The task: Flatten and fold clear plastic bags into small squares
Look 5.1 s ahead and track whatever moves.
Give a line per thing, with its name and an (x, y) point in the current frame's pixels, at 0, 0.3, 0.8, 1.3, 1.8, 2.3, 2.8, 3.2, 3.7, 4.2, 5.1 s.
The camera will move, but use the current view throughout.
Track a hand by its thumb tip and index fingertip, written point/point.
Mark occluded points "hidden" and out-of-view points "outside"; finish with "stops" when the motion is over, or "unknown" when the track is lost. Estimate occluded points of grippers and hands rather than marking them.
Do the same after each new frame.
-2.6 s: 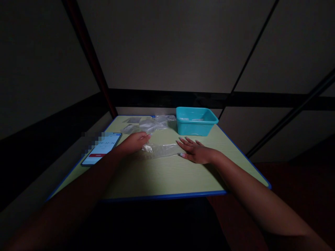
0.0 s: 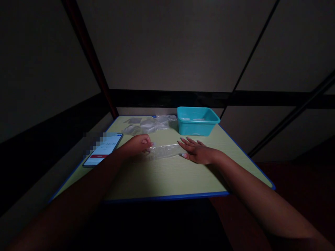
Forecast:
left hand: (154, 145)/(149, 146) (148, 152)/(148, 148) (151, 148)/(149, 145) (143, 149)/(145, 149) (143, 148)/(145, 150) (148, 144)/(148, 145) (146, 151)/(147, 147) (144, 150)/(141, 147) (174, 169)/(177, 147) (172, 163)/(163, 146) (164, 155)/(158, 141)

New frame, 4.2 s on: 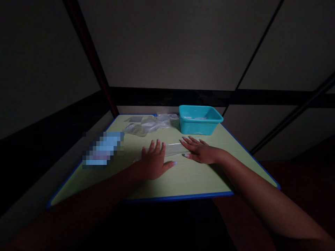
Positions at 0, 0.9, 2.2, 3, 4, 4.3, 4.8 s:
left hand: (174, 162)/(165, 145) (165, 155)/(159, 140) (134, 117)/(137, 144) (126, 116)/(129, 140) (133, 116)/(162, 126) (130, 115)/(158, 122) (127, 115)/(153, 119)
right hand: (185, 156)/(180, 141) (185, 158)/(182, 140) (190, 138)/(189, 145) (189, 138)/(192, 146) (194, 131)/(192, 139) stops

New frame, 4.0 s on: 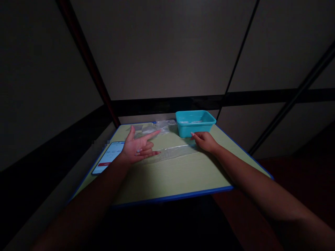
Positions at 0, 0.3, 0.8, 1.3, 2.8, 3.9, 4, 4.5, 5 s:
left hand: (135, 126)/(161, 132) (132, 125)/(157, 129) (129, 125)/(153, 127) (128, 125)/(153, 127) (134, 126)/(152, 129) (134, 127)/(152, 129) (135, 127)/(153, 129) (159, 143)/(158, 132) (176, 163)/(173, 145)
right hand: (191, 134)/(191, 142) (191, 133)/(191, 141) (191, 134)/(191, 141) (190, 133)/(191, 141) (186, 139)/(186, 146) (187, 139)/(190, 146) (188, 139)/(191, 147) (188, 139)/(184, 137) (179, 155)/(174, 142)

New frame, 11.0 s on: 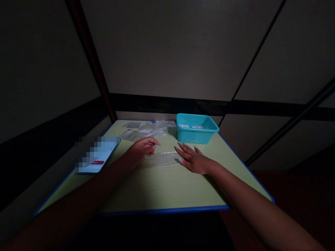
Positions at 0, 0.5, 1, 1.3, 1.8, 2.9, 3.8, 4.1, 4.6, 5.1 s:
folded clear plastic bag: (163, 159) (163, 159) (168, 157) (168, 159) (167, 156) (170, 156) (166, 156) (160, 158) (169, 157) (168, 154)
left hand: (156, 146)/(158, 146) (157, 146)/(157, 147) (163, 158)/(164, 146) (172, 172)/(168, 154) (164, 168)/(164, 154) (188, 169)/(179, 149) (169, 165)/(163, 153) (149, 170)/(142, 157) (176, 165)/(165, 148) (168, 157)/(160, 147)

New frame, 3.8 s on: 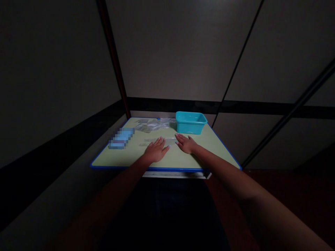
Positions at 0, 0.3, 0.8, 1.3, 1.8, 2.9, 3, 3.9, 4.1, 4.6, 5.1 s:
folded clear plastic bag: (167, 141) (163, 142) (169, 141) (169, 140) (164, 141) (168, 142) (168, 142) (173, 143) (175, 143) (173, 142) (173, 140)
left hand: (169, 146)/(165, 140) (155, 148)/(150, 142) (174, 145)/(166, 135) (168, 141)/(163, 136) (154, 141)/(148, 136) (160, 147)/(159, 138) (161, 146)/(160, 136) (174, 148)/(171, 137) (177, 150)/(172, 139) stops

